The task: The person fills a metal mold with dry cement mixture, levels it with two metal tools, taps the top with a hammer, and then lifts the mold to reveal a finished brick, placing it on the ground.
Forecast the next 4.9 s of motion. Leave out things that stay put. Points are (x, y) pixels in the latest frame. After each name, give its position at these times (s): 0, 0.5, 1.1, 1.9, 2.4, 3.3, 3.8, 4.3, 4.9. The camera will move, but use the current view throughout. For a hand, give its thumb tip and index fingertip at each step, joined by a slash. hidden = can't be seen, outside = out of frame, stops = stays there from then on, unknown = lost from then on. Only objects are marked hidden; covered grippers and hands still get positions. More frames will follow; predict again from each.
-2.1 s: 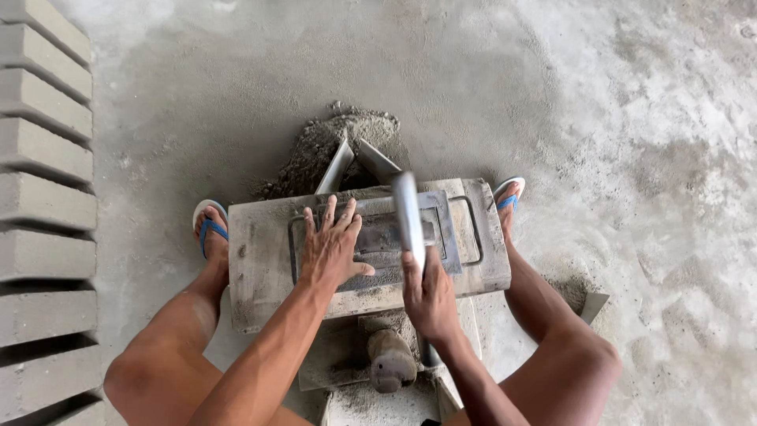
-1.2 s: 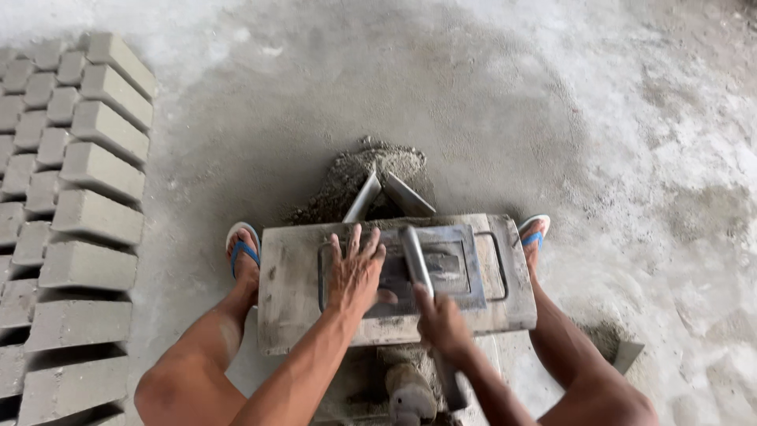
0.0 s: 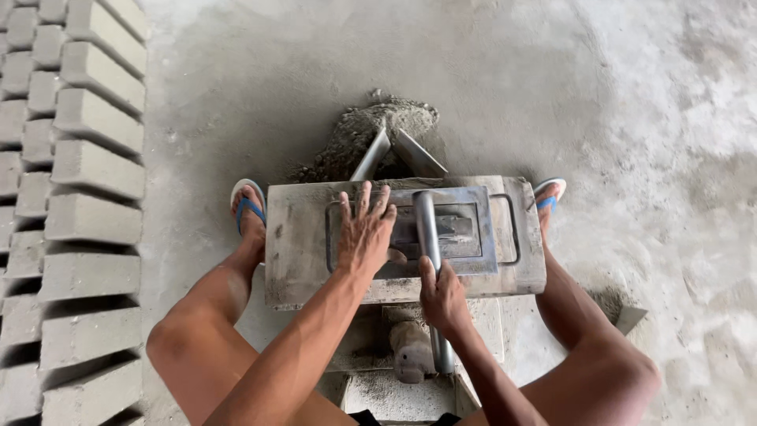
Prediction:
metal pipe: (433, 279) (437, 293) (523, 288) (517, 229) stops
metal brick mold with handles: (421, 232) (421, 232) (421, 232) (422, 233) (426, 292) (426, 370) (410, 346) (404, 336) (404, 336)
mold lid with block grip: (420, 230) (420, 230) (420, 230) (423, 230) (428, 289) (431, 391) (433, 391) (433, 391) (440, 385)
left hand: (402, 271)/(392, 218) (401, 268)/(388, 216) (355, 206)/(336, 194) (340, 205)/(338, 218) (384, 219)/(370, 228) (337, 333)/(342, 349) (335, 330)/(343, 342) (410, 354)/(403, 355) (449, 392)/(453, 373)
right hand: (426, 272)/(428, 283) (434, 280)/(430, 300) (521, 269)/(513, 291) (511, 202)/(506, 203) (513, 311)/(478, 309) (522, 338)/(518, 357) (483, 333)/(486, 338) (519, 387)/(508, 365) (508, 423)/(506, 389)

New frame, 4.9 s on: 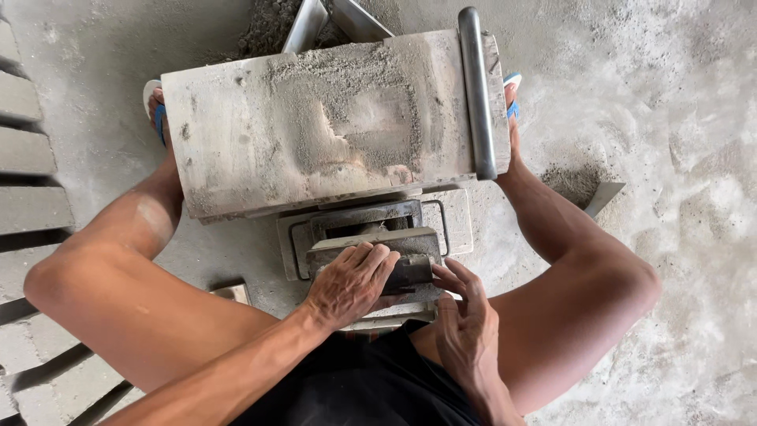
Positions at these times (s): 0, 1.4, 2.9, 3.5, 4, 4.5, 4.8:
mold lid with block grip: (384, 272) (102, 125) (219, 126) (219, 126) (219, 126) hidden hidden
fresh cement brick: (376, 243) (376, 243) (376, 243) (386, 266) (293, 103) hidden hidden
left hand: (389, 277)/(393, 257) (100, 106)/(63, 118) (263, 148)/(259, 159) (301, 230)/(330, 245) outside/(87, 93) unknown
right hand: (447, 301)/(446, 266) (162, 201)/(139, 188) (400, 169)/(393, 124) (445, 239)/(429, 244) outside unknown

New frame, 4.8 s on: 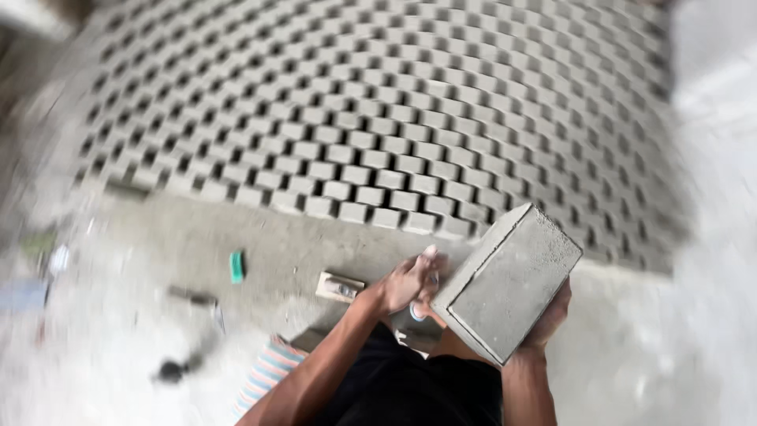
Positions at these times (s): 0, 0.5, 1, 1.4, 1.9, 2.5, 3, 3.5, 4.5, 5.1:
fresh cement brick: (509, 282) (450, 190) (231, 113) (106, 26) outside (176, 139) (212, 165) (213, 159) (160, 67) hidden
dark riveted base plate: hidden hidden hidden hidden hidden hidden (208, 208) (218, 206) (117, 143) (204, 179)
left hand: (435, 258)/(445, 275) (385, 139)/(393, 135) (156, 69)/(175, 63) outside outside (162, 126)/(178, 136) (198, 155)/(207, 158) (204, 146)/(212, 150) (123, 95)/(128, 110) (198, 120)/(197, 135)
right hand: (566, 279)/(537, 263) (469, 141)/(447, 150) (207, 46)/(202, 60) outside outside (195, 161)/(206, 165) (229, 181)/(236, 183) (232, 182)/(237, 182) (129, 128)/(144, 136) (186, 178)/(201, 187)

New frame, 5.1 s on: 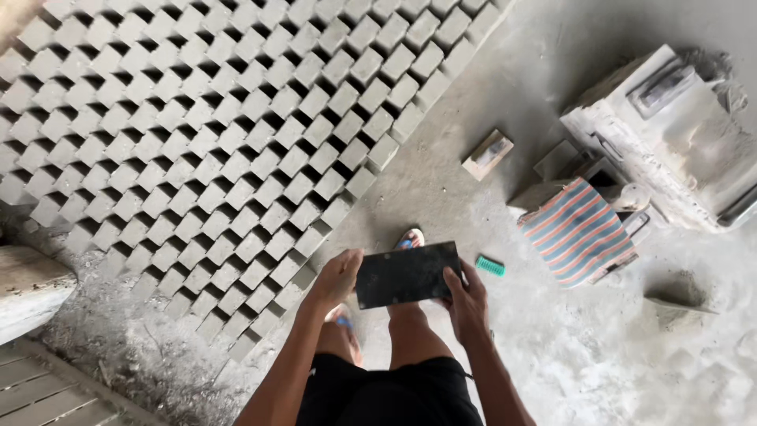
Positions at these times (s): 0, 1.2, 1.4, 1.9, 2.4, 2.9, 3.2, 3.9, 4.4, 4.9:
dark riveted base plate: (408, 275) (608, 252) (698, 231) outside (725, 158) (708, 161) stops
stool with striped seat: (576, 232) (576, 232) (576, 232) (576, 232) (576, 232) (595, 234) (609, 230) (651, 211) stops
left hand: (361, 264)/(366, 271) (625, 195)/(601, 202) (716, 165)/(674, 174) outside (746, 136)/(721, 125) (607, 184)/(577, 187) (609, 185)/(584, 194) (674, 170)/(658, 180) (734, 151)/(731, 155) (709, 146)/(699, 151)
right hand: (448, 281)/(448, 270) (678, 284)/(678, 281) outside outside outside (663, 239)/(648, 250) (671, 240)/(660, 250) (722, 218)/(711, 226) (751, 158)/(734, 158) (754, 181)/(744, 181)

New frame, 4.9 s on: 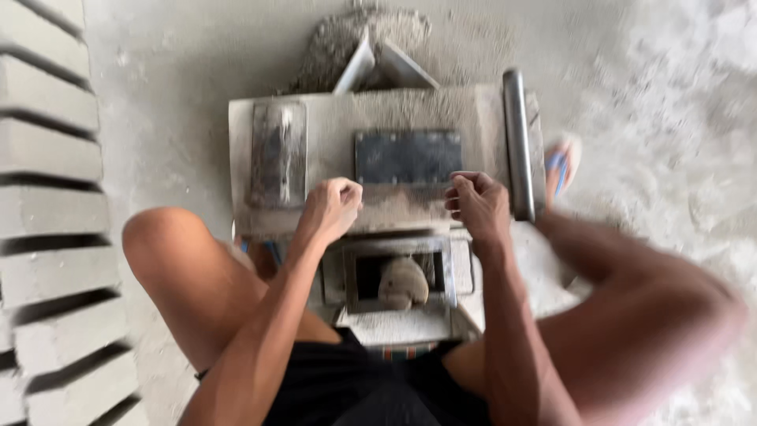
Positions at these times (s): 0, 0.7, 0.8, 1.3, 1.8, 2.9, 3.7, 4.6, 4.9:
metal brick mold with handles: (397, 272) (402, 298) (405, 289) (415, 192) (403, 167) stops
pair of flat metal scraper plates: (355, 66) (355, 66) (355, 66) (355, 66) (355, 66) (291, 84) (330, 35) (353, 26) (363, 36)
flat metal scraper plate: (407, 66) (407, 66) (407, 66) (407, 66) (407, 66) (427, 58) (411, 62) (448, 16) (458, 12)
left hand: (358, 206)/(365, 207) (328, 295)/(322, 300) (326, 295)/(322, 300) (297, 174)/(293, 178) (306, 91)/(296, 103) (287, 88)/(285, 100) (333, 54)/(332, 54) (348, 80)/(351, 67) (350, 80)/(351, 78)
right hand: (456, 194)/(450, 195) (472, 280)/(474, 285) (476, 276)/(481, 286) (530, 164)/(516, 186) (508, 87)/(510, 97) (434, 58)/(433, 59) (408, 60)/(405, 47) (468, 63)/(457, 43) (481, 49)/(468, 45)

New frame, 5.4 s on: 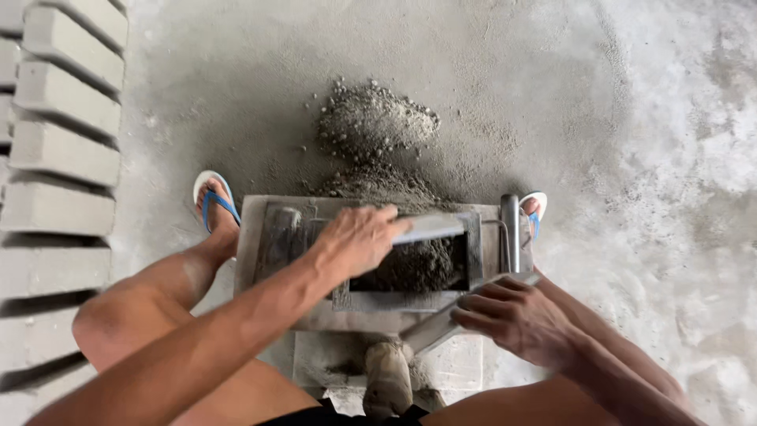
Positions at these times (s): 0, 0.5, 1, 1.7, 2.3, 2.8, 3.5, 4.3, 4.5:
pair of flat metal scraper plates: (420, 227) (363, 106) (337, 116) (348, 162) (356, 192) (379, 217) (403, 199) (375, 250) (366, 227)
flat metal scraper plate: (455, 317) (436, 130) (372, 155) (397, 174) (403, 248) (471, 238) (457, 284) (450, 252) (484, 308)
left hand: (392, 239)/(408, 227) (350, 133)/(350, 125) (330, 138)/(330, 141) (347, 205)/(335, 194) (345, 245)/(340, 224) (374, 275)/(364, 251) (371, 237)/(381, 221) (384, 290)/(368, 260) (354, 273)/(351, 244)
right hand: (480, 323)/(458, 315) (458, 145)/(456, 142) (386, 169)/(387, 174) (418, 185)/(400, 174) (453, 252)/(420, 245) (494, 292)/(479, 245) (492, 294)/(473, 283) (475, 299)/(468, 263) (518, 325)/(504, 313)

